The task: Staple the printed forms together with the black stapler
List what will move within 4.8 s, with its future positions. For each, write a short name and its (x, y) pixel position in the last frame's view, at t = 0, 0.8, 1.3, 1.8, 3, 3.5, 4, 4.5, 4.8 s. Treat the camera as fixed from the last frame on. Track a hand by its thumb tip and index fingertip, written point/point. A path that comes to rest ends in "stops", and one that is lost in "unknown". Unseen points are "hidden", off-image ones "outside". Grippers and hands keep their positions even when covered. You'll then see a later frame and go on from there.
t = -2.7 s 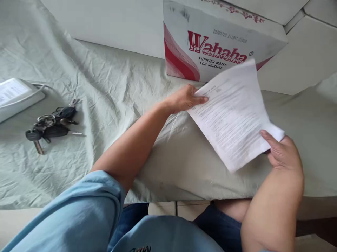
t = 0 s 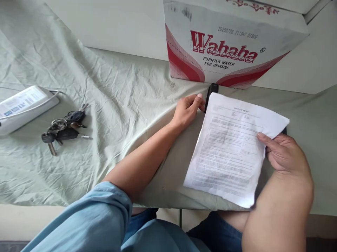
stack of white printed forms: (232, 147) (230, 140) (227, 140) (228, 138) (275, 98) (264, 108) (268, 124) (242, 132) (232, 158)
left hand: (204, 94)/(205, 105) (212, 93)/(202, 111) (215, 97)/(206, 111) (213, 95)/(203, 110) (209, 99)/(202, 89) (210, 111)/(204, 106) (211, 108)/(204, 104) (214, 114)/(206, 117) (217, 128)/(204, 129)
right hand: (255, 132)/(254, 132) (258, 127)/(261, 126) unknown

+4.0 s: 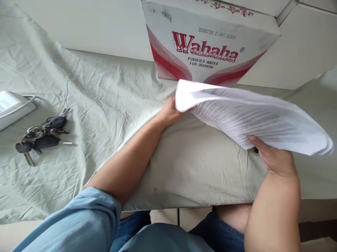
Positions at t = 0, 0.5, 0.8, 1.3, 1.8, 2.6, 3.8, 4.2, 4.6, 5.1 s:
stack of white printed forms: (253, 119) (229, 128) (222, 154) (227, 148) (225, 142) (223, 142) (226, 144) (226, 148) (227, 151) (226, 153)
left hand: (198, 106)/(193, 103) (201, 112)/(196, 116) (205, 126)/(194, 127) (207, 123)/(192, 120) (204, 111)/(194, 116) (209, 106)/(193, 111) (207, 108)/(197, 115) (216, 117)/(200, 121) (215, 122)/(202, 124) (213, 119)/(196, 124)

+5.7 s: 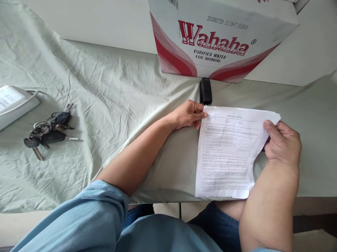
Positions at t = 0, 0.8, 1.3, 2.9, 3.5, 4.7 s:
stack of white printed forms: (230, 150) (224, 149) (221, 149) (222, 143) (232, 137) (219, 127)
left hand: (207, 117)/(201, 119) (197, 111)/(195, 115) (195, 107)/(193, 114) (189, 108)/(209, 101) (213, 103)/(201, 117) (205, 102)/(202, 104)
right hand: (263, 120)/(265, 120) (242, 119)/(246, 118) (239, 120)/(244, 119) (237, 119)/(240, 120) (252, 121)/(256, 119) (242, 127)/(247, 121)

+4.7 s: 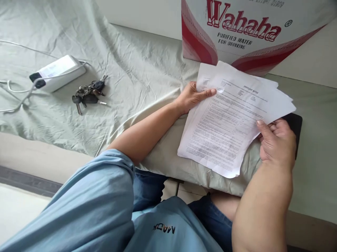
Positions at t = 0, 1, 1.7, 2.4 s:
stack of white printed forms: (229, 119) (240, 121) (240, 116) (233, 118)
left hand: (219, 87)/(216, 92) (219, 74)/(221, 95) (218, 73)/(218, 94) (221, 85)/(220, 93)
right hand: (255, 123)/(263, 119) (281, 125)/(287, 122) (283, 125)/(289, 122) (268, 123)/(269, 124)

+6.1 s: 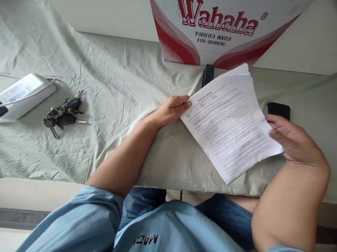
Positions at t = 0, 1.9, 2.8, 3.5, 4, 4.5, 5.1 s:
stack of white printed forms: (231, 124) (229, 132) (229, 133) (228, 131) (233, 124) (233, 117) (235, 121)
left hand: (200, 105)/(179, 110) (183, 105)/(199, 99) (187, 103)/(201, 86) (185, 105)/(207, 89) (175, 97)/(183, 97) unknown
right hand: (265, 130)/(259, 119) (245, 118)/(253, 125) (245, 118)/(252, 120) (242, 118)/(247, 118) (252, 116)/(251, 112) (252, 111)/(255, 111) (267, 110)/(273, 113)

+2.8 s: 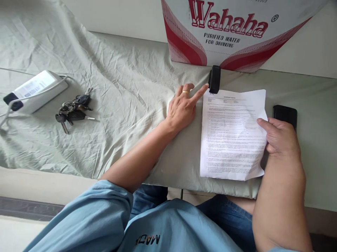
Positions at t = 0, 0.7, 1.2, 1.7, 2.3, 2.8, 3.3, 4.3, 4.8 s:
stack of white printed forms: (233, 134) (232, 132) (237, 125) (238, 119) (240, 122) (241, 123) (234, 130) stops
left hand: (191, 103)/(206, 86) (189, 105)/(212, 90) (181, 97)/(189, 97) unknown
right hand: (250, 119)/(257, 122) (247, 120)/(251, 120) (258, 118)/(256, 114) (258, 113)/(261, 113) (273, 112)/(279, 116) (276, 114)/(284, 112) (275, 114)/(284, 111) (278, 111)/(282, 110) (290, 107)/(291, 115)

